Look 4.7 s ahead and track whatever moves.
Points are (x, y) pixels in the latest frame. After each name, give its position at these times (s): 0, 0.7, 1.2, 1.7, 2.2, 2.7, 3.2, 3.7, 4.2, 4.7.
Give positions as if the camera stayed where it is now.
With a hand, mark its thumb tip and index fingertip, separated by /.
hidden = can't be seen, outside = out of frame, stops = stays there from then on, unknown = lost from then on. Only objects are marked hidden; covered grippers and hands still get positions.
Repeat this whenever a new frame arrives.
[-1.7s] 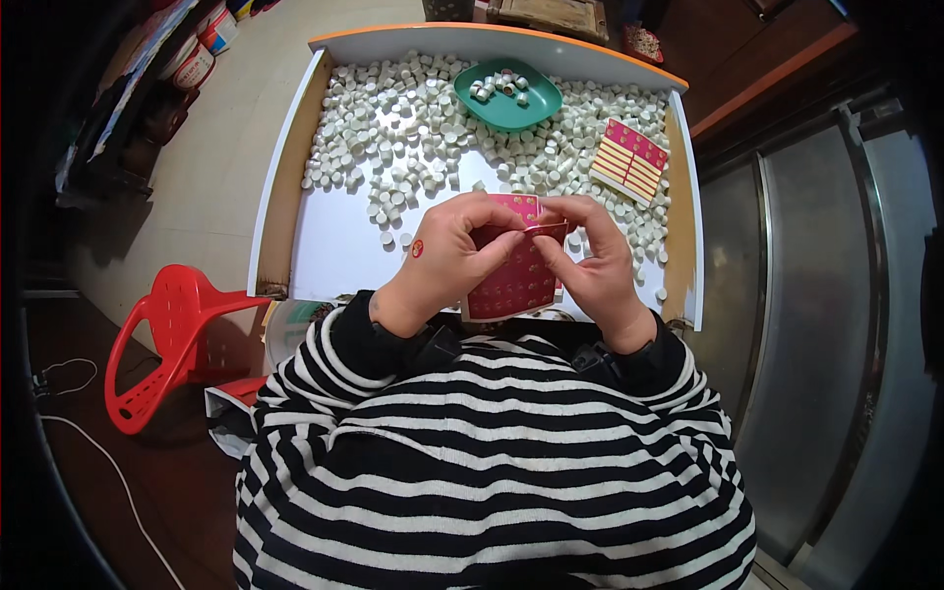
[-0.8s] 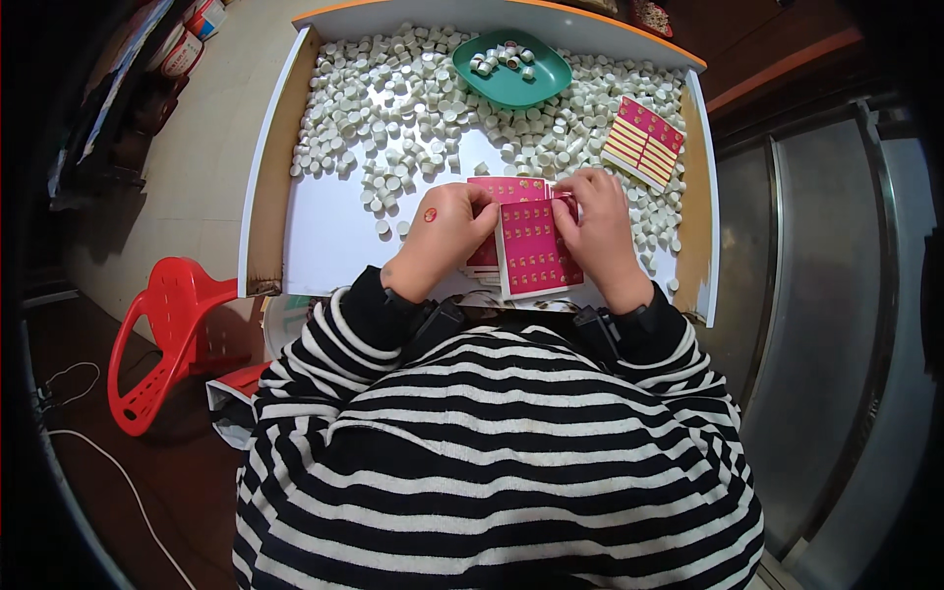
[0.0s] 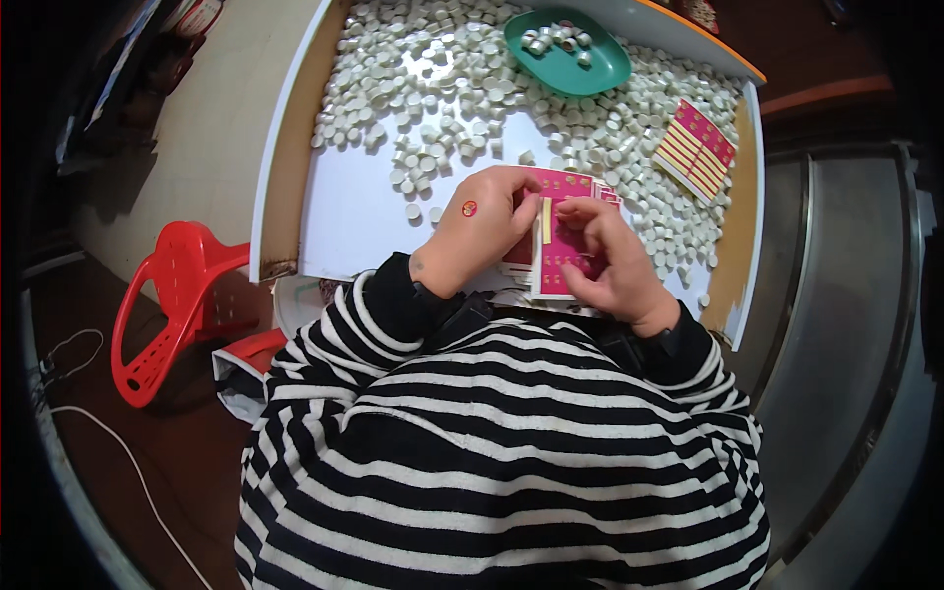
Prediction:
pink sticker sheet: (565, 251) (572, 274) stops
pink label strip: (568, 218) (575, 209) (573, 230) (561, 238) (550, 242) (548, 234) (542, 238) (539, 250) hidden hidden
left hand: (530, 195)/(525, 188) (424, 191)/(421, 178) (531, 244)/(540, 229) unknown
right hand: (568, 261)/(580, 243) (590, 238)/(602, 214) (573, 235)/(614, 233) (568, 240)/(609, 231) (554, 240)/(601, 239) (574, 235)/(598, 235) (567, 253)/(581, 249) (559, 249)/(573, 241) (542, 248)/(568, 231) (543, 241)/(549, 224)

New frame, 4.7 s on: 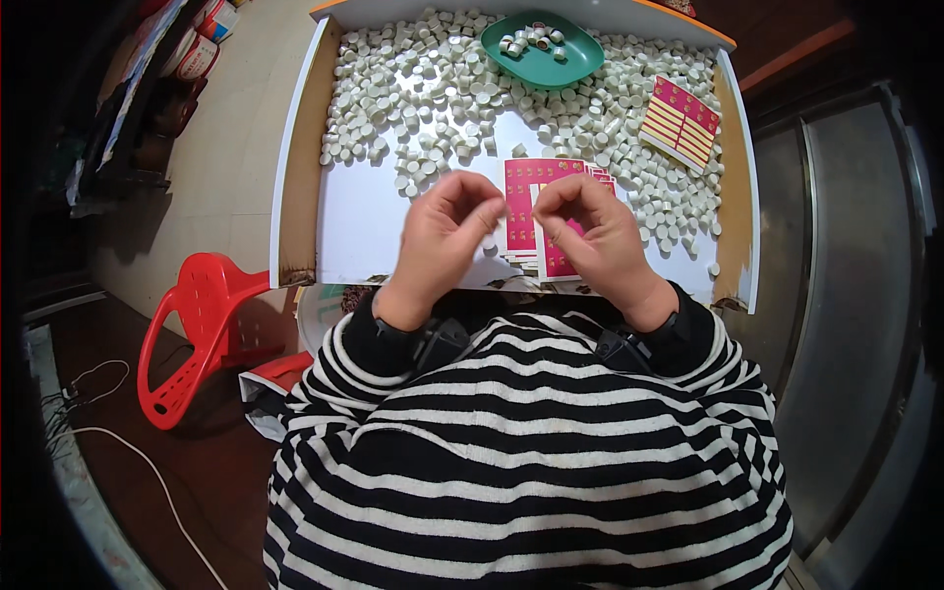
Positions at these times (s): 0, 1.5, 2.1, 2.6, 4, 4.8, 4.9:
small white cylindrical tablet: hidden (451, 201) (505, 207) (520, 217) (528, 217) (530, 223) (526, 237)
pink label strip: hidden hidden (578, 187) (540, 218) (536, 220) (539, 224) (534, 237)
left hand: (498, 204)/(496, 197) (449, 199)/(445, 194) (511, 218)/(507, 199) (518, 223)/(522, 206) (519, 223)/(524, 203) (523, 219)/(525, 207) (519, 225)/(523, 216)
right hand: (541, 223)/(544, 205) (564, 200)/(558, 176) (578, 221)/(604, 219) (545, 222)/(593, 226) (549, 224)/(566, 219) (541, 233)/(559, 224) (540, 242)/(557, 229)

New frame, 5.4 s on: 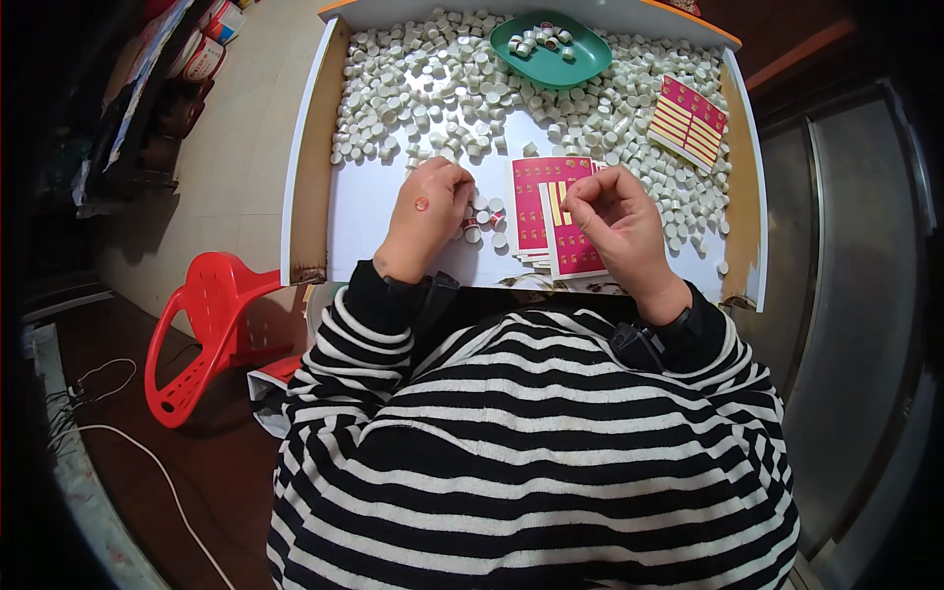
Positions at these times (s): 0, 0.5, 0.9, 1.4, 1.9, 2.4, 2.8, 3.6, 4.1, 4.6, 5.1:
small white cylindrical tablet: hidden hidden hidden hidden (487, 199) (519, 212) (519, 210) (540, 214) (540, 216) (544, 222) (546, 213)
pink label strip: hidden hidden hidden hidden hidden (590, 203) (581, 177) (558, 218) (544, 216) (547, 222) (552, 215)
left hand: (464, 183)/(465, 177) (431, 181)/(424, 170) (427, 185)/(420, 177) (426, 184)/(420, 170) (482, 204)/(474, 192) (519, 222)/(514, 207) (517, 217)/(514, 201) (533, 221)/(537, 204) (532, 223)/(541, 208) (540, 235)/(540, 211) (529, 219)/(540, 196)
right hand: (571, 205)/(581, 197) (584, 200)/(592, 193) (587, 192)/(588, 170) (585, 201)/(585, 179) (577, 200)/(573, 177) (593, 228)/(617, 216) (580, 213)/(598, 195) (568, 212)/(605, 206) (548, 218)/(595, 212) (560, 213)/(574, 210) (565, 224)/(581, 213)

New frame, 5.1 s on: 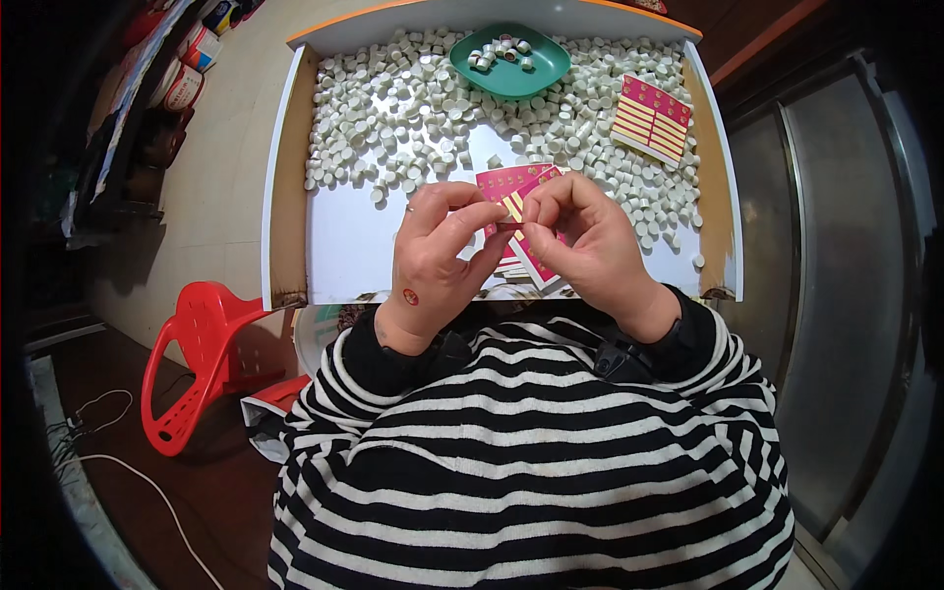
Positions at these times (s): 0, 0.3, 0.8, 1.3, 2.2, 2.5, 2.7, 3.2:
small white cylindrical tablet: hidden hidden hidden hidden (417, 187) (449, 204) (458, 205) (498, 222)
pink label strip: hidden hidden hidden hidden hidden (547, 214) (554, 205) (516, 223)
left hand: (492, 231)/(498, 208) (505, 248)/(506, 227) (498, 236)/(501, 211) (408, 209)/(408, 202) (417, 194)/(409, 180) (444, 208)/(454, 193) (463, 217)/(471, 196) (493, 233)/(498, 210)
right hand: (524, 233)/(539, 220) (524, 240)/(537, 226) (517, 245)/(527, 225) (537, 197)/(530, 179) (541, 211)/(537, 194) (548, 223)/(561, 212) (559, 233)/(586, 227) (524, 220)/(574, 215)

